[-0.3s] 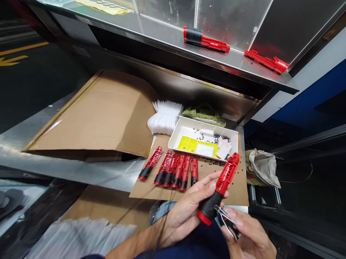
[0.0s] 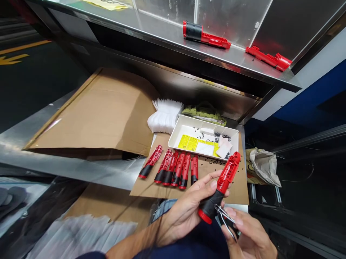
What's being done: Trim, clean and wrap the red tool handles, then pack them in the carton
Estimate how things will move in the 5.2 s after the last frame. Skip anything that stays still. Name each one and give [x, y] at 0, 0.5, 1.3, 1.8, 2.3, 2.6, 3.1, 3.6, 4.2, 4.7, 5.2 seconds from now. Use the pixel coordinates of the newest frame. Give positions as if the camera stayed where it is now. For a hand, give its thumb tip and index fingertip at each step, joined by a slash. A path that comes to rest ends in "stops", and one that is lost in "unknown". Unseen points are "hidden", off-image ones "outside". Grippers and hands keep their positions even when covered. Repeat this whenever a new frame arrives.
metal nail clipper: [227, 219] [230, 219] [234, 221] [230, 219] [230, 217] [238, 220] [232, 219] [243, 224] [234, 220] [244, 222] [236, 216]
right hand: [225, 226]/[231, 225] [225, 224]/[231, 225] [231, 229]/[239, 230] [228, 228]/[235, 227] [229, 226]/[235, 230] [241, 238]/[250, 235] [231, 230]/[238, 228] [239, 237]/[246, 237] [233, 226]/[239, 225] [238, 233]/[249, 233] [235, 225]/[244, 225]

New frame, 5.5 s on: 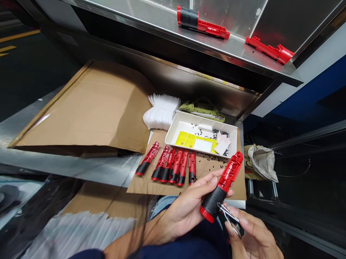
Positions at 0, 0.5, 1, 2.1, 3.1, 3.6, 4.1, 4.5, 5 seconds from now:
red tool handle with black grip: [222, 187] [216, 180] [211, 176] [199, 158] [187, 167] [190, 166] [189, 167] [189, 168] [187, 160]
metal nail clipper: [230, 217] [246, 180] [222, 170] stops
left hand: [220, 180]/[229, 171] [212, 171]/[224, 175] [208, 167]/[220, 170] [194, 153]/[205, 151] [207, 176]/[204, 156] [210, 175]/[207, 155] [208, 174]/[206, 157] [205, 176]/[207, 161] [200, 168]/[200, 151]
right hand: [228, 222]/[236, 222] [243, 181]/[252, 176] [233, 164]/[232, 159] [226, 158]/[226, 150] [212, 177]/[207, 170] stops

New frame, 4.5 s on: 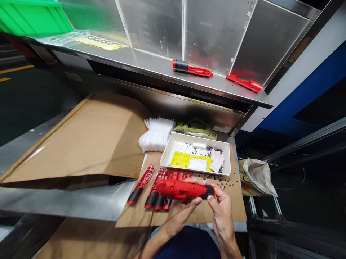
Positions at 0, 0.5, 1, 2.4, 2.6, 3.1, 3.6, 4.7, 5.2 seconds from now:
red tool handle with black grip: [185, 190] [183, 182] [181, 176] [201, 177] [202, 180] [206, 183] [206, 180] [205, 184] [208, 180]
white cleaning sponge: [217, 163] [217, 163] [217, 163] hidden [213, 177] [220, 171] [227, 162] [223, 166] [233, 190]
left hand: [200, 196]/[203, 181] [196, 189]/[196, 171] [184, 178]/[188, 164] [200, 186]/[205, 174] [195, 180]/[205, 183] [195, 177]/[212, 181] [200, 176]/[204, 192] [198, 176]/[212, 179] [193, 174]/[213, 177]
right hand: [207, 194]/[203, 186] [207, 194]/[203, 188] [225, 189]/[222, 197] unknown

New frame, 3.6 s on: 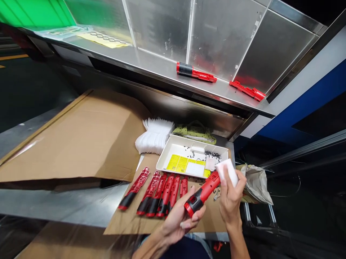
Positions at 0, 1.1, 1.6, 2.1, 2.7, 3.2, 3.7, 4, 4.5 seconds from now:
red tool handle with black grip: [204, 192] [203, 195] [206, 192] [205, 195] [203, 191] [200, 192] [202, 191] [203, 194] [195, 219]
white cleaning sponge: [227, 173] [223, 178] [232, 207] [210, 213] [232, 200] [223, 179] [230, 167] [230, 169] [228, 177]
left hand: [198, 188]/[202, 206] [196, 187]/[209, 189] [192, 186]/[211, 189] [194, 189]/[207, 187] [195, 189]/[201, 206] [194, 188]/[196, 204] [192, 185]/[205, 187] [197, 191]/[205, 185] unknown
right hand: [217, 193]/[216, 177] [217, 189]/[214, 178] [232, 224]/[235, 199] [216, 220]/[206, 208] [228, 210]/[234, 191] [220, 190]/[220, 174] [224, 181]/[224, 167] [228, 178]/[228, 165] [230, 183]/[225, 171]

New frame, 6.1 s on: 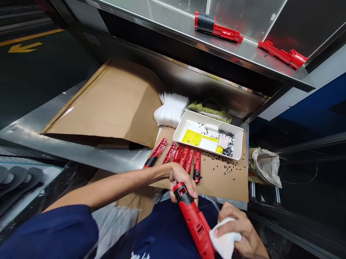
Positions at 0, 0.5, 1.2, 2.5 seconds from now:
red tool handle with black grip: [194, 219] [195, 217] [193, 218] [207, 179]
white cleaning sponge: [225, 238] [220, 235] [220, 229] [246, 183]
left hand: [198, 199]/[185, 221] [199, 198]/[188, 219] [196, 200]/[185, 220] [201, 171]/[207, 183]
right hand: [220, 233]/[209, 232] [216, 237]/[207, 238] [218, 233]/[207, 231] [249, 192]/[242, 178]

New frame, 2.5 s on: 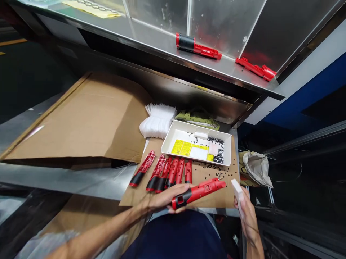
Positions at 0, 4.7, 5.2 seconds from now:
red tool handle with black grip: [198, 193] [190, 194] [190, 194]
white cleaning sponge: [238, 191] [209, 154] [213, 159]
red tool handle with black grip: [143, 169] [141, 169] [151, 212]
left hand: [191, 185]/[199, 197] [142, 176]/[139, 170] [142, 214]/[161, 200]
right hand: [241, 200]/[234, 186] [211, 199]/[210, 194] [200, 146]/[202, 143]

